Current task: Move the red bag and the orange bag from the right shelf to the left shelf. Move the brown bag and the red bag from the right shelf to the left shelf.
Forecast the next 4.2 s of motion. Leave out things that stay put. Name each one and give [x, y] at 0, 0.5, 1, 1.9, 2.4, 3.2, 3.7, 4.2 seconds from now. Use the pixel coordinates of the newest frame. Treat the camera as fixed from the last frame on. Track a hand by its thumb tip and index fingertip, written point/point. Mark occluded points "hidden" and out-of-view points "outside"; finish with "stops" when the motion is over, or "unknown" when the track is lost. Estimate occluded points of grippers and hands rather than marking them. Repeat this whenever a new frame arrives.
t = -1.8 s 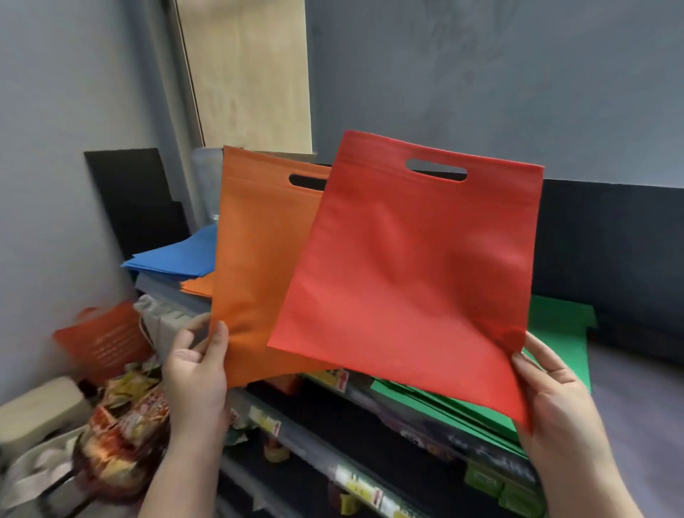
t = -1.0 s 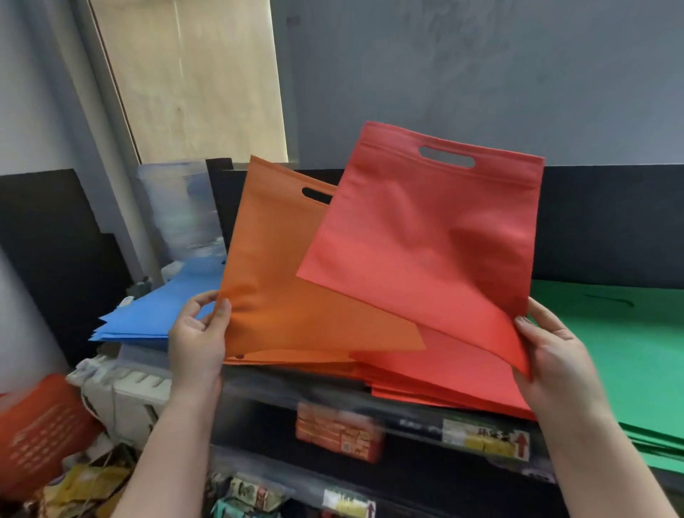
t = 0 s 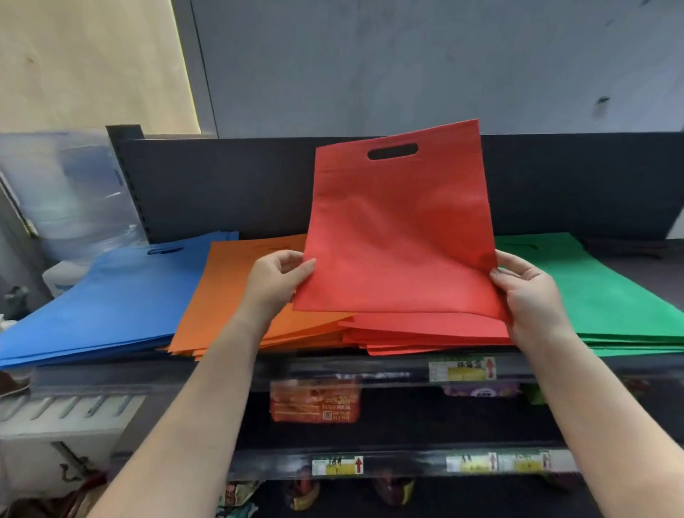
red bag: [401, 230] [407, 294] stops
left hand: [314, 257]/[315, 263] [354, 293]/[337, 279] [565, 253]/[541, 227] outside outside outside outside outside
right hand: [485, 270]/[480, 252] [508, 294]/[504, 274] [653, 273]/[654, 245] outside outside outside unknown

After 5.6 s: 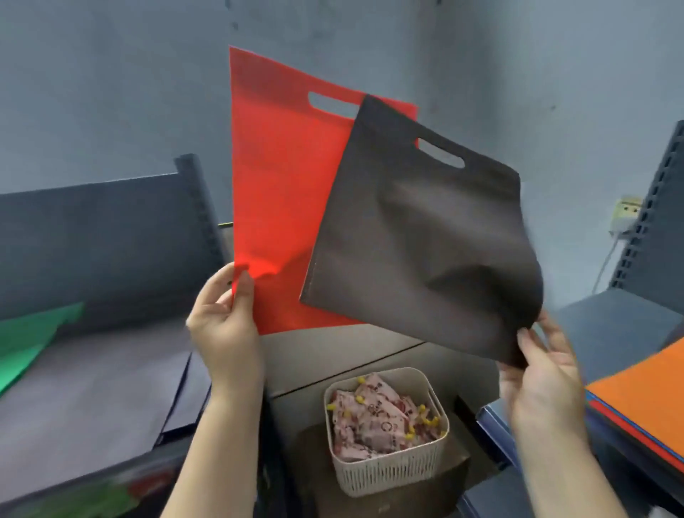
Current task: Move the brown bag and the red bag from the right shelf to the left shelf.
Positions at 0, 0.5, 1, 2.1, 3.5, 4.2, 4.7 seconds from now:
brown bag: [427, 235] [216, 239] [43, 275] outside [56, 378] stops
red bag: [294, 198] outside outside outside hidden outside outside
left hand: [241, 271]/[241, 263] outside unknown
right hand: [516, 328]/[527, 303] [313, 312]/[308, 293] [151, 354]/[140, 329] outside outside outside outside

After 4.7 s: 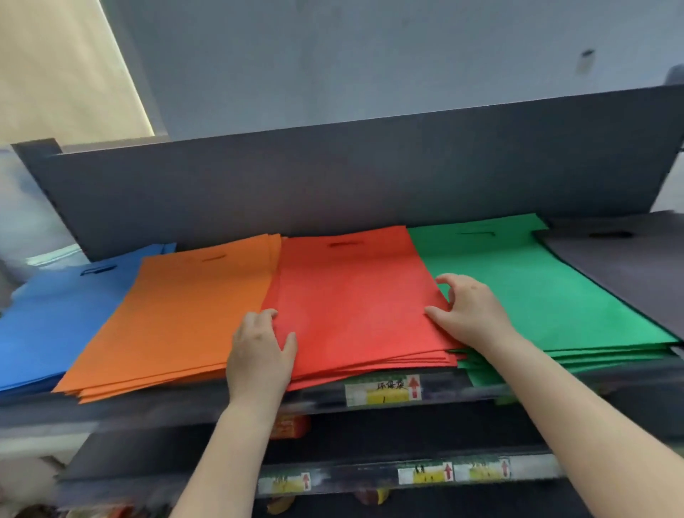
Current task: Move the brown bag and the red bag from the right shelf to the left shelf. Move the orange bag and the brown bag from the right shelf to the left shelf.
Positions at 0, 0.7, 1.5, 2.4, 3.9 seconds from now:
left hand: [290, 326]/[273, 307] [617, 244]/[592, 217] outside outside outside
right hand: [424, 303]/[436, 273] outside unknown

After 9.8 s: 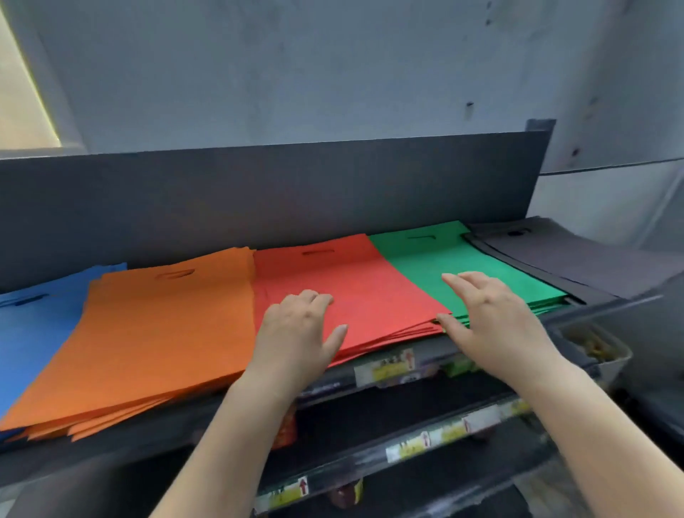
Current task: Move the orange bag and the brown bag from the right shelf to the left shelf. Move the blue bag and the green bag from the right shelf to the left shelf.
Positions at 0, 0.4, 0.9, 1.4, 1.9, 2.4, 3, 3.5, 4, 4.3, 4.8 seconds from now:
left hand: [348, 315]/[335, 285] [585, 321]/[563, 290] outside outside outside outside outside outside outside outside outside
right hand: [433, 309]/[440, 264] [667, 337]/[676, 296] outside outside outside outside outside outside outside outside outside

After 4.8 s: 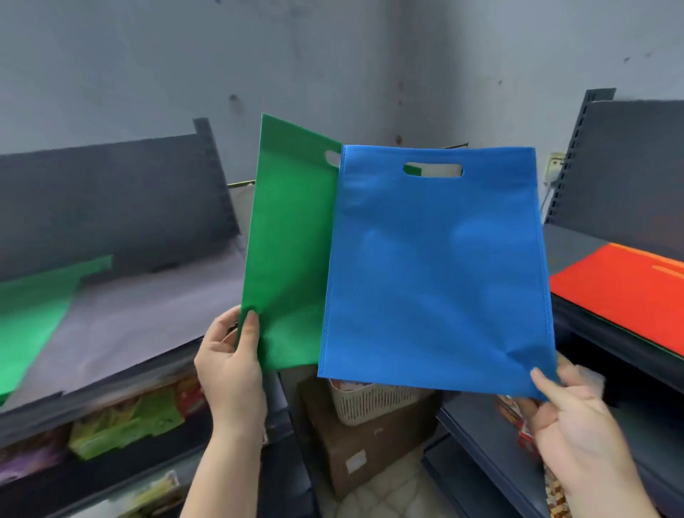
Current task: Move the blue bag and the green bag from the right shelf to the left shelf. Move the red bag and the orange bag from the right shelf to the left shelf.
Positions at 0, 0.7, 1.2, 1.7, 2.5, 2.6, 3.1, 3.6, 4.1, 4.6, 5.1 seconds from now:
blue bag: [438, 272] [99, 249] outside outside hidden hidden hidden hidden hidden hidden hidden
green bag: [294, 246] outside [78, 310] stops
left hand: [250, 311]/[255, 304] outside outside unknown
right hand: [524, 368]/[525, 340] [185, 338]/[164, 314] [65, 340]/[10, 321] outside unknown

